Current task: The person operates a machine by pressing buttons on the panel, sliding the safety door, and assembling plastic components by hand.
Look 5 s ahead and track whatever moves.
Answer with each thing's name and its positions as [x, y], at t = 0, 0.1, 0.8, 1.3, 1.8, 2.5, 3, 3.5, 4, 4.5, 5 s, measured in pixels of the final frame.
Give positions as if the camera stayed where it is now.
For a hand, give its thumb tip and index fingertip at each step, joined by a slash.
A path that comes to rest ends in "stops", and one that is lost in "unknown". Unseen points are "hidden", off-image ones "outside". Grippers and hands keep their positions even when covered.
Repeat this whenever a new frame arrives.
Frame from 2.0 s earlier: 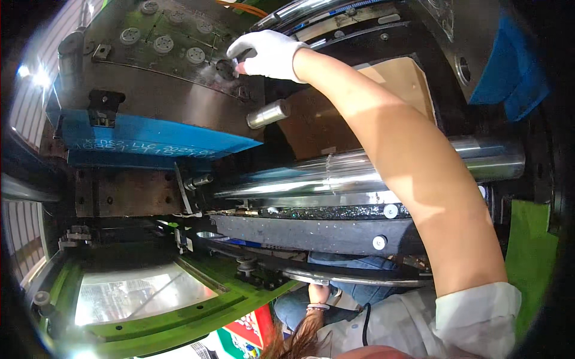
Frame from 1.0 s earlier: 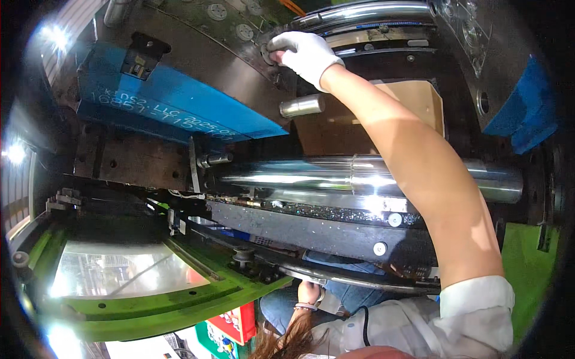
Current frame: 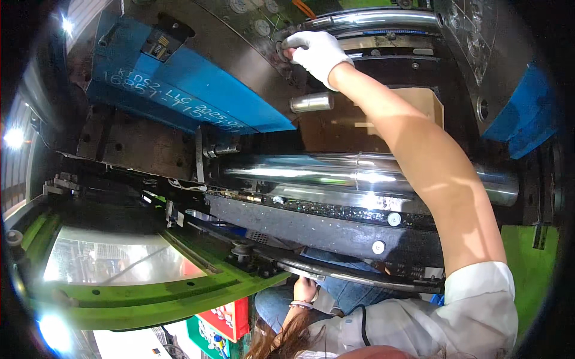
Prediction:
round grey plastic disc: hidden hidden hidden [297, 305] [244, 309] [255, 317] [250, 314] [250, 304] [256, 109] [306, 22] [297, 27]
left hand: [313, 278]/[309, 273] [312, 277]/[309, 272] [312, 276]/[308, 274] [281, 292]/[287, 280] [218, 338]/[216, 290] [262, 316]/[250, 323] [243, 324]/[230, 313] [244, 305]/[256, 298] [205, 331]/[207, 314] [136, 315]/[121, 322] [142, 319]/[122, 323]
right hand: [293, 53]/[286, 45] [291, 53]/[285, 46] [293, 43]/[291, 37] [231, 58]/[245, 70] [253, 300]/[265, 281] [264, 344]/[233, 290] [278, 331]/[234, 301] [266, 337]/[234, 288] [269, 146]/[255, 90] [305, 29]/[306, 14] [296, 35]/[294, 19]

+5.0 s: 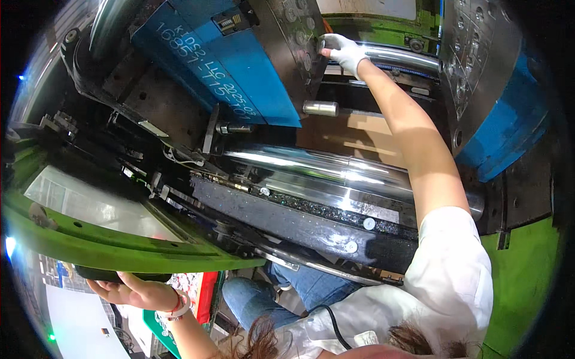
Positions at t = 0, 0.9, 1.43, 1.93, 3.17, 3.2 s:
left hand: [117, 271]/[91, 273] [117, 271]/[90, 276] [115, 272]/[89, 274] [118, 266]/[92, 272] [182, 309]/[176, 311] [181, 309]/[174, 310]
right hand: [319, 52]/[321, 38] [321, 46]/[322, 40] [320, 46]/[318, 41] [321, 55]/[316, 46] [349, 289]/[345, 278] [342, 293]/[337, 282]

